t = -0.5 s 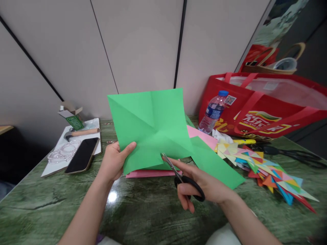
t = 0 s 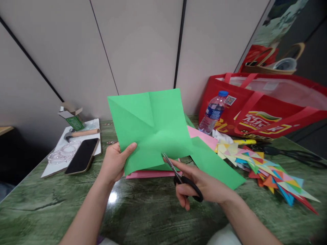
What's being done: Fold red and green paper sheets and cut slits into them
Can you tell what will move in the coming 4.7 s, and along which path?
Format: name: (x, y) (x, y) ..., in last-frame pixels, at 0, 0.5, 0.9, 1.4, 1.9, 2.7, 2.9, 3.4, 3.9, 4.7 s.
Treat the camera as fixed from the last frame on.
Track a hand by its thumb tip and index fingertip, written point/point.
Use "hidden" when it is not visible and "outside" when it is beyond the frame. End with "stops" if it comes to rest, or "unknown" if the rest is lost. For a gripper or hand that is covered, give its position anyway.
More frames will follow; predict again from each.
creased green square paper sheet: (154, 129) (156, 129) (159, 132) (161, 130) (162, 130) (162, 131) (162, 131) (162, 131) (162, 131) (165, 132)
left hand: (138, 144)/(137, 143) (140, 145)/(138, 143) (143, 146)/(142, 144) (144, 150)/(142, 147) (143, 150)/(141, 150) (143, 150)/(142, 150) (143, 150)/(142, 151) (144, 149)/(142, 153) (144, 149)/(142, 152) (147, 154)/(146, 157)
right hand: (175, 189)/(165, 159) (175, 191)/(164, 160) (174, 189)/(162, 163) (169, 181)/(169, 178) (166, 185)/(169, 177) (162, 185)/(172, 179) (162, 186)/(172, 179) (162, 182)/(169, 179) (164, 179)/(168, 179) (164, 181)/(166, 172)

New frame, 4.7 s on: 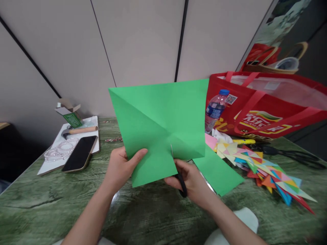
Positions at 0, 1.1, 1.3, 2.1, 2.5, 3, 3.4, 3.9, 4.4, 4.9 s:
creased green square paper sheet: (165, 131) (165, 131) (165, 131) (164, 132) (155, 118) (149, 139) (149, 141) (150, 135) (138, 143) (152, 142)
small black-handled scissors: (178, 174) (179, 174) (179, 174) (178, 170) (165, 146) (163, 159) (164, 158) (167, 163) (188, 138) (191, 140)
left hand: (146, 152)/(144, 155) (145, 152)/(144, 157) (146, 151)/(144, 157) (146, 150)/(144, 155) (139, 134)/(140, 128) (137, 139)/(137, 139) (137, 141)/(137, 140) (137, 137)/(138, 132) (127, 138)/(128, 131) (135, 142)/(136, 142)
right hand: (162, 180)/(165, 172) (163, 180)/(168, 174) (164, 178)/(168, 174) (161, 179)/(165, 166) (153, 152)/(154, 143) (150, 166)/(151, 157) (150, 164)/(152, 158) (150, 169)/(152, 159) (180, 139)/(182, 139) (180, 140)/(188, 139)

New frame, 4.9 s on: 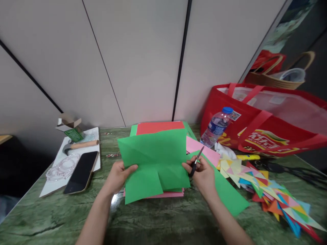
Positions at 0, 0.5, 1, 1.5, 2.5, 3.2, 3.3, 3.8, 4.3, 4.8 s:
creased green square paper sheet: (155, 165) (157, 163) (165, 167) (152, 152) (165, 155) stops
small black-handled scissors: (196, 163) (202, 162) (207, 161) (169, 196) (176, 189) stops
left hand: (138, 167)/(139, 165) (137, 162)/(138, 162) (142, 165)/(145, 163) (131, 160)/(131, 158) (145, 166)/(145, 167) stops
right hand: (184, 164)/(192, 160) (187, 165)/(194, 160) (193, 159)/(199, 156) (163, 205)/(159, 186) (163, 199)/(166, 188) (164, 195)/(167, 190) (164, 196)/(167, 190) (164, 197)/(167, 191) (166, 193)/(169, 190) (166, 191)/(168, 189)

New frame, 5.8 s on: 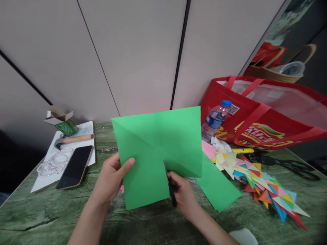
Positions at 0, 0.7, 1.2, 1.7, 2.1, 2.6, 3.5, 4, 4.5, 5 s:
creased green square paper sheet: (160, 152) (163, 161) (162, 158) (162, 158) (162, 158) (162, 158) (156, 166) (159, 169) stops
small black-handled scissors: (170, 184) (169, 171) (169, 169) stops
left hand: (135, 160)/(137, 154) (140, 164)/(140, 169) (140, 163)/(140, 167) (140, 164)/(141, 166) (140, 163)/(141, 166) (141, 163)/(141, 166) (136, 161)/(135, 165) (140, 163)/(140, 166) (141, 162)/(141, 165) (141, 163)/(141, 163)
right hand: (164, 191)/(161, 187) (158, 189)/(159, 179) (158, 189)/(160, 180) (159, 189)/(161, 182) (161, 189)/(162, 182) (161, 187)/(162, 183) (157, 191)/(156, 183) (157, 190)/(160, 180) stops

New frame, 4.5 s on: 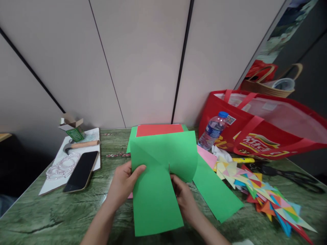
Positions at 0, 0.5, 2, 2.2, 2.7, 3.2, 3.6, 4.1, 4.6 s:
creased green square paper sheet: (162, 174) (162, 174) (162, 176) (162, 176) (162, 176) (157, 176) (159, 182) (161, 183) (162, 183)
small black-handled scissors: (170, 171) (170, 173) (170, 174) (170, 174) (170, 174) (173, 188) (174, 200) (170, 177) (171, 177)
left hand: (146, 166)/(146, 169) (146, 167)/(145, 167) (145, 166)/(146, 162) (145, 166)/(146, 161) (145, 166)/(146, 161) (145, 167)/(145, 161) (146, 167)/(145, 167) (149, 168)/(148, 167) (149, 169)/(149, 168)

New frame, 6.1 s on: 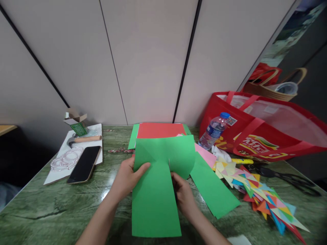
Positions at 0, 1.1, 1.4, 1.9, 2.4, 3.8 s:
small black-handled scissors: (171, 176) (173, 181) (173, 180) (174, 184) (174, 179) (174, 181)
left hand: (150, 163)/(150, 162) (149, 163)/(150, 162) (150, 164)/(151, 164) (152, 167)/(152, 169) stops

